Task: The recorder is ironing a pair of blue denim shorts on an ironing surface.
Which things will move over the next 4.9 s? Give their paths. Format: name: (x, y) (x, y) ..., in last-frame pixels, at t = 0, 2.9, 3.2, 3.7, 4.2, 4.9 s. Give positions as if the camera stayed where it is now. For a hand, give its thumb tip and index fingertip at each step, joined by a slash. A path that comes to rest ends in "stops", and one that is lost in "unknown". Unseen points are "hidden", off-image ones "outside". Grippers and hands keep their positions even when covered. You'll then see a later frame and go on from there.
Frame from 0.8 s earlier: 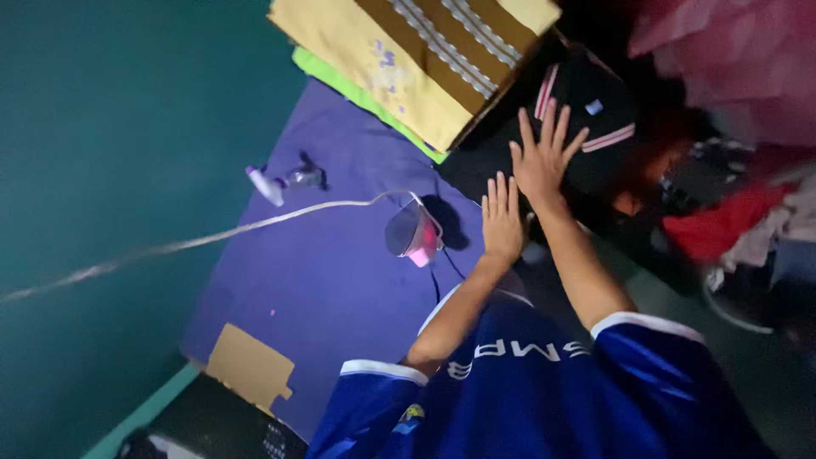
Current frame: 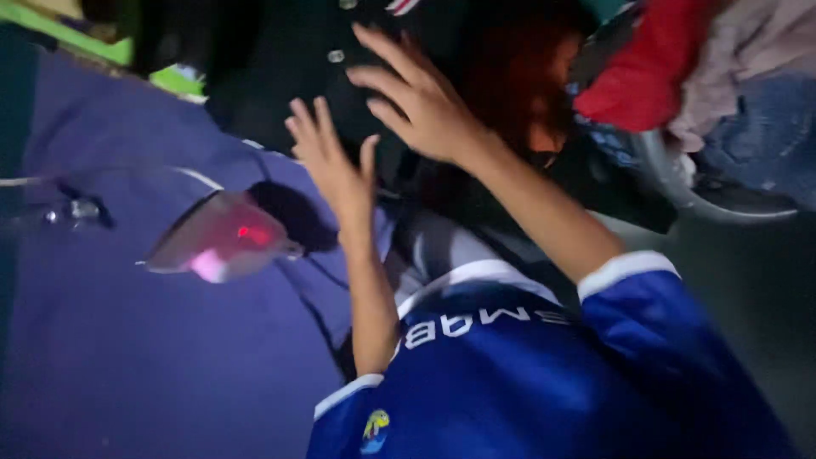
blue denim shorts: hidden (475, 300) (409, 239) (399, 258) (405, 262) (408, 296)
left hand: (371, 136)/(314, 102) (420, 453)/(414, 440) (443, 339)/(428, 326) (449, 383)/(441, 378) (445, 379)/(441, 372) (450, 398)/(445, 402)

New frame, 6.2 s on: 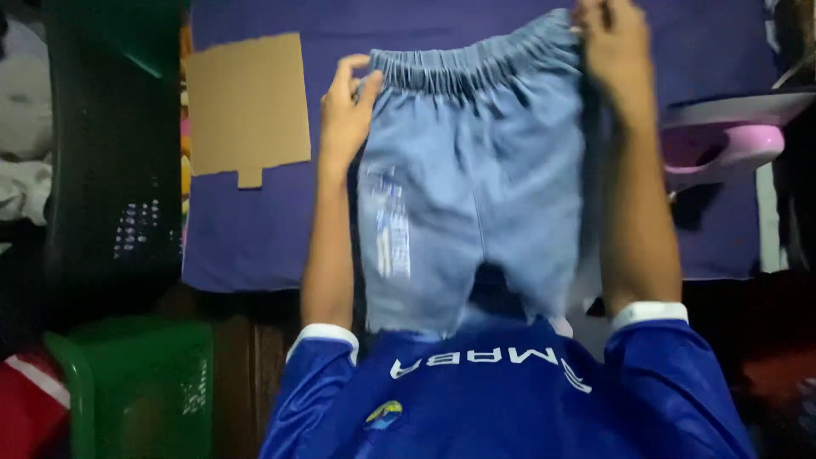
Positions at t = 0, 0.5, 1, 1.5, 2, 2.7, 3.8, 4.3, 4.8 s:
blue denim shorts: (472, 185) (476, 162) (478, 154) (480, 147) (479, 179) stops
pink and white iron: (720, 143) (720, 143) (720, 143) (720, 143) (720, 143) (720, 143) (756, 198) (739, 163) (569, 209)
left hand: (381, 81)/(370, 73) (410, 76)/(393, 65) (412, 47)/(404, 46) (429, 45)/(418, 21) (450, 134)/(439, 99) (395, 244)/(383, 220) (425, 234)/(412, 221) (463, 203)/(462, 183) (475, 108)/(479, 78)
right hand: (593, 12)/(593, 22) (532, 56)/(552, 47) (543, 20)/(554, 27) (517, 50)/(534, 23) (502, 123)/(513, 87) (566, 274)/(580, 248) (728, 211)/(763, 220) (716, 192)/(776, 182) (565, 203)/(562, 161)

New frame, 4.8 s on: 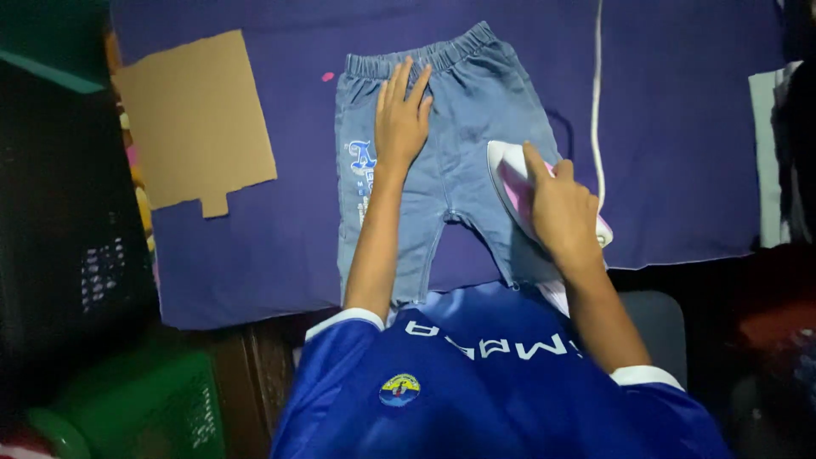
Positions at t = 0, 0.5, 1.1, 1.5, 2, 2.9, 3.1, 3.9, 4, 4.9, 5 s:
pink and white iron: (538, 198) (509, 110) (509, 143) (503, 137) (489, 116) (479, 145) (471, 114) (469, 132) (467, 120) (469, 130) (465, 121)
left hand: (428, 96)/(426, 63) (416, 92)/(412, 58) (409, 83)/(410, 67) (408, 72)/(398, 43) (414, 56)/(407, 47) (409, 53)/(403, 46) (409, 52)/(402, 45) (406, 49)/(399, 43) (405, 51)/(398, 44) (406, 53)/(395, 47) (403, 51)/(392, 48)
right hand: (535, 186)/(525, 143) (503, 85)/(506, 36) (501, 120)/(501, 73) (496, 120)/(482, 76) (476, 92)/(472, 48) (452, 119)/(458, 80) (453, 89)/(456, 46) (444, 116)/(450, 74) (444, 101)/(450, 59) (449, 106)/(446, 78) (450, 97)/(442, 67)

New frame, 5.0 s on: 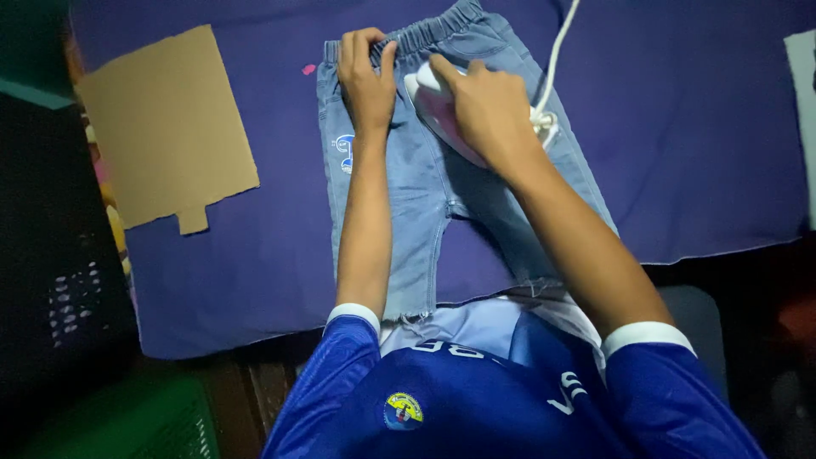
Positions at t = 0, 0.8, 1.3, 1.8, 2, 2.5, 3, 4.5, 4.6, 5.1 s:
pink and white iron: (464, 115) (495, 184) (497, 103) (531, 194) (527, 124) (519, 171) (500, 117) (514, 240) (515, 234) (492, 175)
left hand: (392, 41)/(380, 38) (407, 56)/(387, 35) (402, 53)/(389, 33) (405, 57)/(398, 29) (404, 55)/(402, 30) (414, 56)/(412, 44) (418, 64)/(411, 44) (412, 46)/(395, 32) (413, 55)/(400, 34) (411, 65)/(408, 54)
right hand: (446, 89)/(436, 56) (481, 160)/(471, 121) (479, 66)/(495, 24) (508, 173)/(525, 126) (508, 94)/(537, 45) (497, 141)/(513, 89) (477, 89)/(493, 42) (499, 230)/(506, 182) (494, 228)/(494, 179) (470, 157)/(484, 108)

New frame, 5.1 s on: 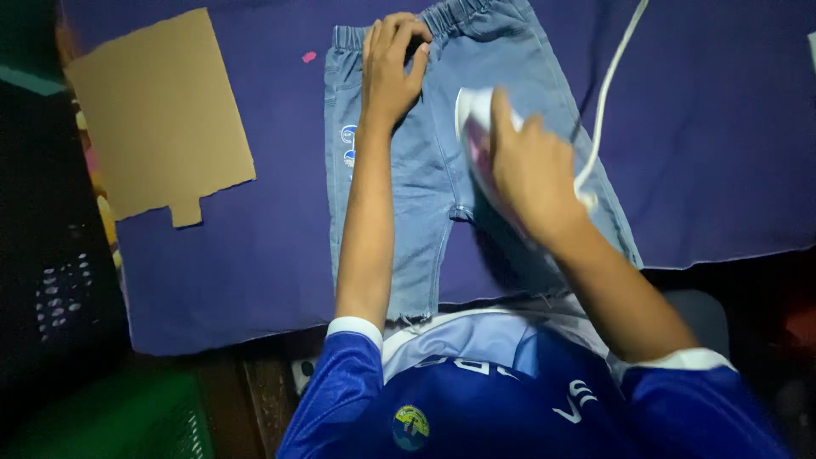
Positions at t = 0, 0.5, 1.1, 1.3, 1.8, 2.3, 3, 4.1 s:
pink and white iron: (507, 163) (564, 174) (531, 191) (589, 235) (588, 199) (554, 141) (469, 170) (501, 116)
left hand: (426, 48)/(424, 36) (431, 47)/(427, 30) (427, 51)/(425, 32) (426, 49)/(422, 32) (419, 44)/(418, 34) (340, 35)/(326, 28) (309, 59)/(300, 71) (308, 60)/(300, 70)
right hand: (486, 144)/(502, 93) (545, 148)/(573, 94) (513, 175)/(525, 125) (567, 227)/(584, 174) (561, 186)/(590, 135) (531, 116)/(561, 66) (438, 147)/(445, 94) (475, 90)/(483, 51)

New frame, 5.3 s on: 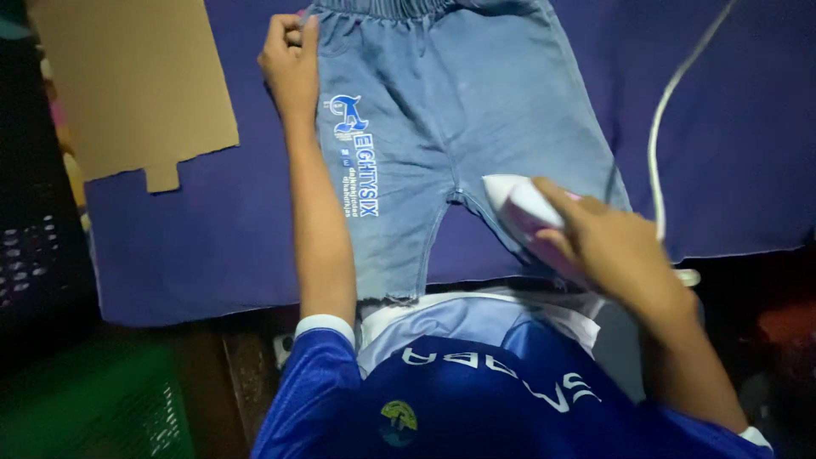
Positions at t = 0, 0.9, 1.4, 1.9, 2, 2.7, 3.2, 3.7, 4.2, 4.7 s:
pink and white iron: (555, 229) (514, 80) (514, 57) (509, 187) (525, 184) (583, 138) (620, 236) (537, 197) (584, 188) (507, 110)
left hand: (313, 19)/(304, 32) (306, 17)/(299, 26) (308, 18)/(300, 22) (311, 21)/(303, 27) (309, 20)/(302, 27) (310, 15)/(303, 21) (308, 13)/(299, 23) (307, 10)/(299, 18) stops
right hand: (542, 231)/(546, 174) (480, 46)/(496, 1) (485, 16)/outside (484, 175)/(484, 120) (502, 161)/(508, 110) (563, 108)/(584, 53) (603, 235)/(619, 181) (516, 199)/(522, 145) (562, 171)/(587, 119) (488, 80)/(501, 30)

